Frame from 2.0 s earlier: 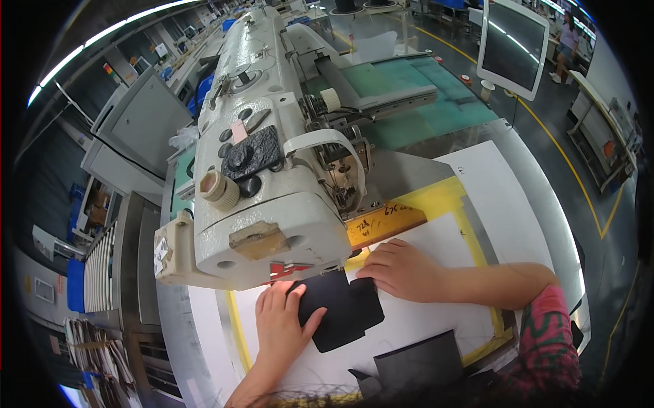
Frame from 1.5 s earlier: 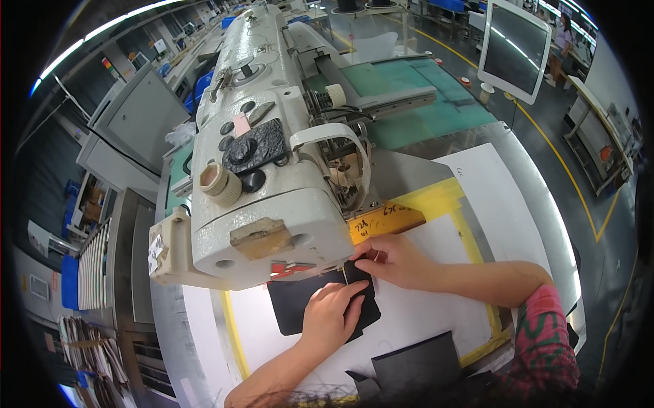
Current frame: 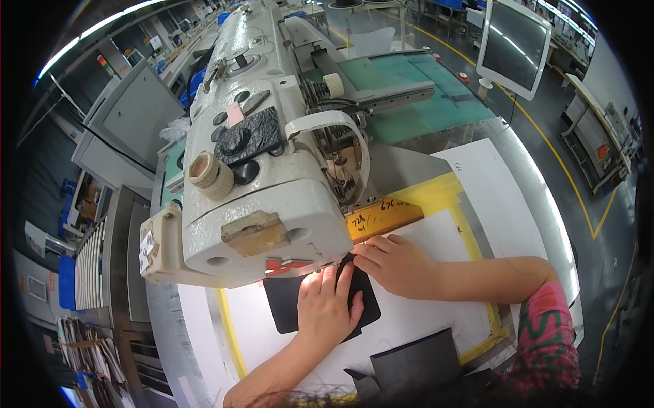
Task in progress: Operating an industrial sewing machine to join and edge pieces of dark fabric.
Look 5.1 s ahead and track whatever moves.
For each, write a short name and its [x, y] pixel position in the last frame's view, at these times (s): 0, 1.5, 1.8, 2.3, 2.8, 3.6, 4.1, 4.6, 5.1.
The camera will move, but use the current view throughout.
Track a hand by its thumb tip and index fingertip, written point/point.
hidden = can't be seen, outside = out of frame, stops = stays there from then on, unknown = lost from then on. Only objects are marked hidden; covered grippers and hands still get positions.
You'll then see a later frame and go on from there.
dark fabric panel with centre seam: [317, 298] [315, 298] [313, 297] [317, 296] [319, 284] [404, 272] [561, 311] [550, 287] hidden
notched black fabric piece with grey backing: [413, 366] [413, 366] [413, 366] [413, 366] [416, 376] [329, 381] [324, 357] [323, 372] [328, 391]
left hand: [355, 296]/[349, 264] [354, 295]/[348, 265] [352, 295]/[346, 264] [357, 293]/[351, 263] [403, 385]/[410, 355] [317, 355]/[308, 346] [308, 336]/[303, 328] [304, 349]/[297, 342] [318, 366]/[314, 351]
right hand: [372, 271]/[360, 260] [371, 271]/[361, 256] [371, 270]/[363, 258] [377, 272]/[370, 267] [364, 329]/[340, 314] [497, 296]/[491, 272] [593, 309]/[592, 302] [464, 356]/[468, 348] [458, 323]/[456, 322]

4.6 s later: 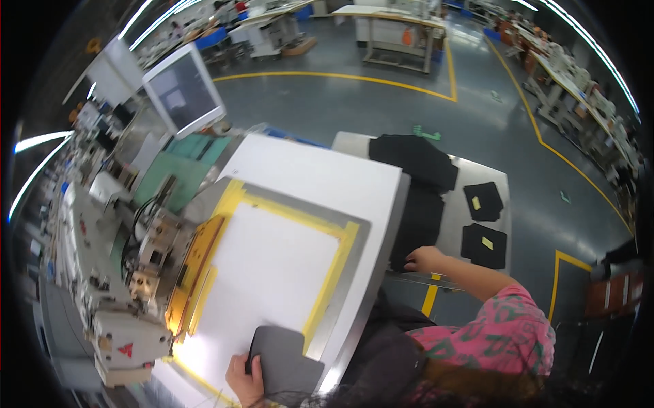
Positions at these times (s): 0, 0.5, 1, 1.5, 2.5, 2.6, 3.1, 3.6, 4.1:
notched black fabric piece: hidden hidden hidden hidden [225, 375] [229, 376] [220, 365] [215, 313] [211, 303]
left hand: [257, 359]/[250, 358] [265, 359]/[257, 352] outside outside [207, 356]/[197, 355] [209, 359]/[206, 357] [190, 348]/[183, 350] [249, 335]/[226, 318] [246, 329]/[215, 312]
right hand: [409, 267]/[408, 259] [311, 252]/[311, 253] [257, 316]/[258, 316] [256, 319]/[258, 319] [226, 336]/[214, 344] [221, 341]/[210, 352] [225, 340]/[216, 342] [247, 310]/[224, 289] [242, 303]/[222, 280]

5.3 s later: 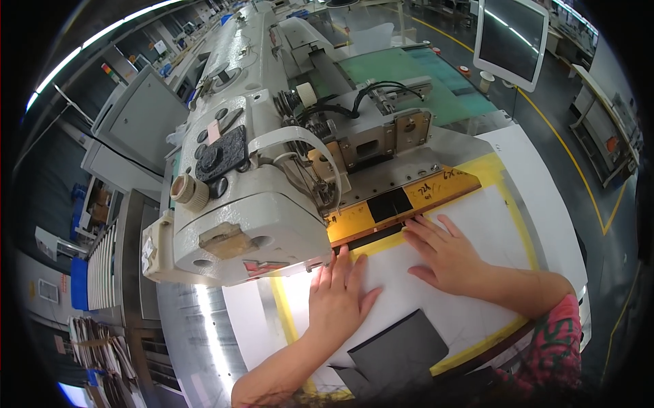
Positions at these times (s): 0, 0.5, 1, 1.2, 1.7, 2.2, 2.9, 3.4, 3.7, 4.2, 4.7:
notched black fabric piece with grey backing: [396, 354] [396, 354] [396, 354] [396, 354] [396, 354] [396, 354] [400, 351] [527, 266] [445, 309] [388, 289] [396, 279]
left hand: [376, 290]/[359, 256] [375, 291]/[360, 257] [370, 292]/[355, 260] [370, 291]/[354, 260] [367, 292]/[354, 258] [369, 291]/[354, 260] [378, 319]/[370, 293] [394, 335]/[395, 311] [405, 315]/[418, 285] [351, 291]/[340, 275] [371, 293]/[359, 261]
right hand: [411, 272]/[410, 234] [410, 273]/[411, 234] [401, 276]/[405, 239] [401, 275]/[405, 239] [404, 274]/[406, 237] [404, 275]/[407, 237] [412, 312]/[406, 284] [543, 263]/[524, 233] [415, 300]/[398, 282] [387, 256]/[385, 243] [379, 236]/[381, 230]

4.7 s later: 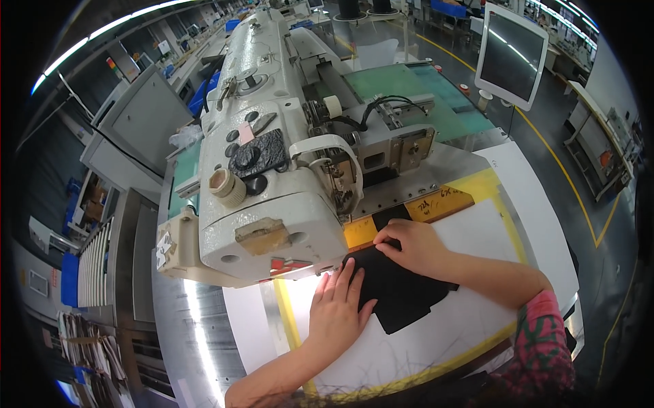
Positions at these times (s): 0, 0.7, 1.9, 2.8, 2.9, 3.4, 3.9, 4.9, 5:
notched black fabric piece with grey backing: [395, 289] [390, 287] [385, 288] [384, 286] [382, 286] [380, 287] [379, 287] [380, 294] [379, 294]
right hand: [380, 247]/[383, 241] [375, 283]/[364, 263] [392, 282]/[384, 253] [399, 279]/[393, 252] [398, 279]/[392, 252] [396, 281]/[388, 253] [393, 282]/[386, 253] [399, 286]/[390, 260] [405, 287]/[395, 263]

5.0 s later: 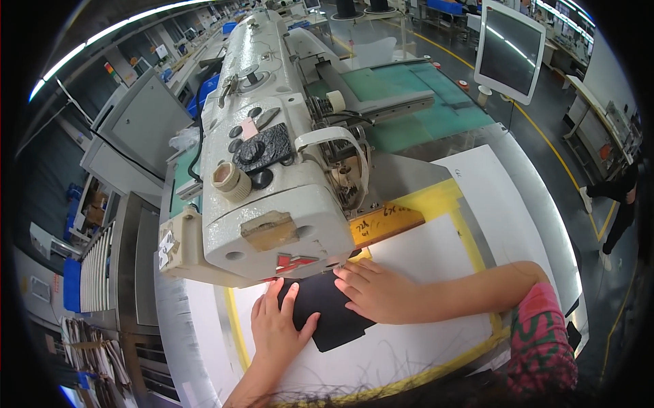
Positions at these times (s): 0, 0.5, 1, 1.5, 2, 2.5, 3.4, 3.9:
left hand: [314, 316]/[294, 286] [359, 299]/[354, 273] [361, 300]/[363, 279] [358, 303]/[355, 272] stops
right hand: [351, 303]/[340, 280] [384, 290]/[366, 281] [358, 260]/[360, 255] [355, 260]/[365, 251] [365, 265]/[366, 255] [378, 282]/[362, 266] [379, 273]/[367, 255] [376, 280]/[366, 265]

